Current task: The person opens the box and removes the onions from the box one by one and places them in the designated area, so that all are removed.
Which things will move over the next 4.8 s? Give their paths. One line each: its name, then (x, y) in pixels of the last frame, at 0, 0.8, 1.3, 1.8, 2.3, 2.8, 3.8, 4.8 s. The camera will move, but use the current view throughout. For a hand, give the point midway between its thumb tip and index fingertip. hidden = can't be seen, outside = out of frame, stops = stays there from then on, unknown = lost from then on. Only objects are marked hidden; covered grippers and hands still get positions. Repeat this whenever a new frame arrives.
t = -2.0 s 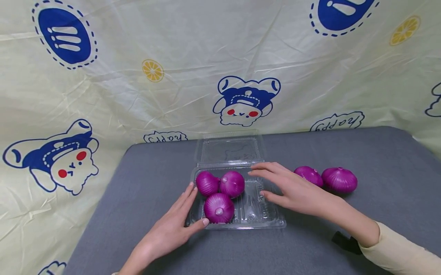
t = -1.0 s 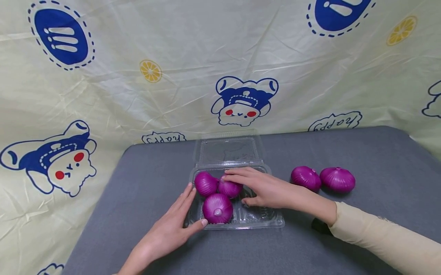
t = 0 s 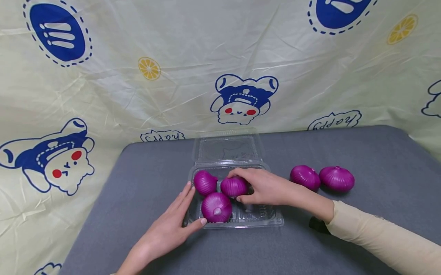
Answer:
purple onion: (234, 186) (234, 181) (235, 180) (241, 180) (254, 181) (274, 181) (331, 175) (377, 175)
right hand: (240, 189) (240, 181) (242, 179) (249, 178) (263, 180) (283, 181) (336, 176) (382, 171)

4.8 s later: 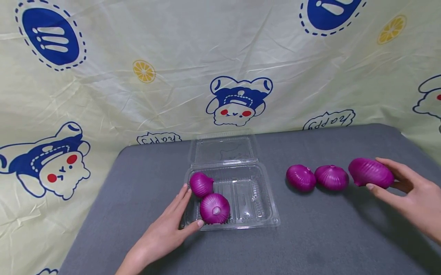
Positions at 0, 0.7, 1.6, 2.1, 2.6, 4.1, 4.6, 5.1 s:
right hand: (376, 169) (382, 171) (378, 165) (370, 164) (371, 164) (364, 162) (330, 169) (295, 184)

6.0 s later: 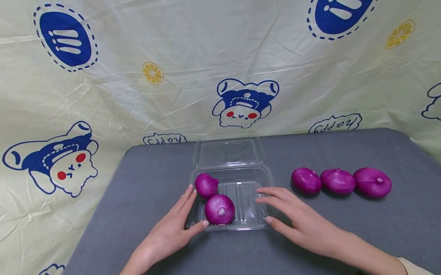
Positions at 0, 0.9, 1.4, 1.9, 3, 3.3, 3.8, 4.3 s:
purple onion: (220, 210) (220, 210) (220, 210) (219, 210) (222, 210) (222, 209) (223, 205) (230, 202)
right hand: (267, 210) (244, 211) (232, 202) (226, 203) (225, 208) (227, 209) (228, 204) (236, 202)

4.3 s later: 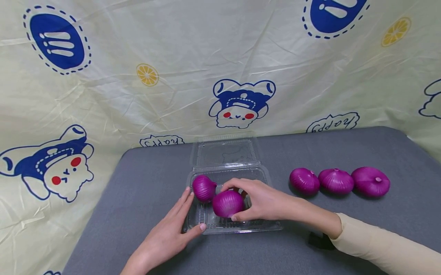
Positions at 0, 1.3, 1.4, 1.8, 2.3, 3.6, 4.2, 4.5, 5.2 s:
purple onion: (228, 204) (258, 198) (261, 198) (274, 197) (290, 196) (318, 213) (321, 218) (322, 221) (321, 210)
right hand: (233, 204) (261, 201) (264, 201) (277, 200) (290, 199) (315, 214) (320, 219) (323, 221) (323, 209)

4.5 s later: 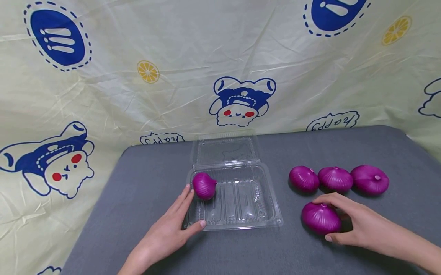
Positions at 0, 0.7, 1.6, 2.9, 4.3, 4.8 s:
purple onion: (321, 218) (320, 208) stops
right hand: (322, 218) (322, 206) (316, 197) (254, 200) (218, 186) (211, 187)

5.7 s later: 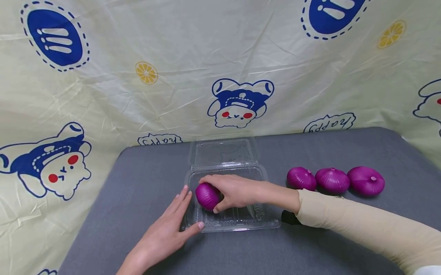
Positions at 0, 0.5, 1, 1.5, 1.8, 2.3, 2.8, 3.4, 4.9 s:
purple onion: (208, 196) (216, 196) (226, 195) (235, 196) (242, 195) (257, 197) (279, 199) (310, 196) (356, 201)
right hand: (214, 196) (222, 197) (232, 196) (240, 198) (248, 197) (262, 200) (282, 201) (312, 197) (357, 199)

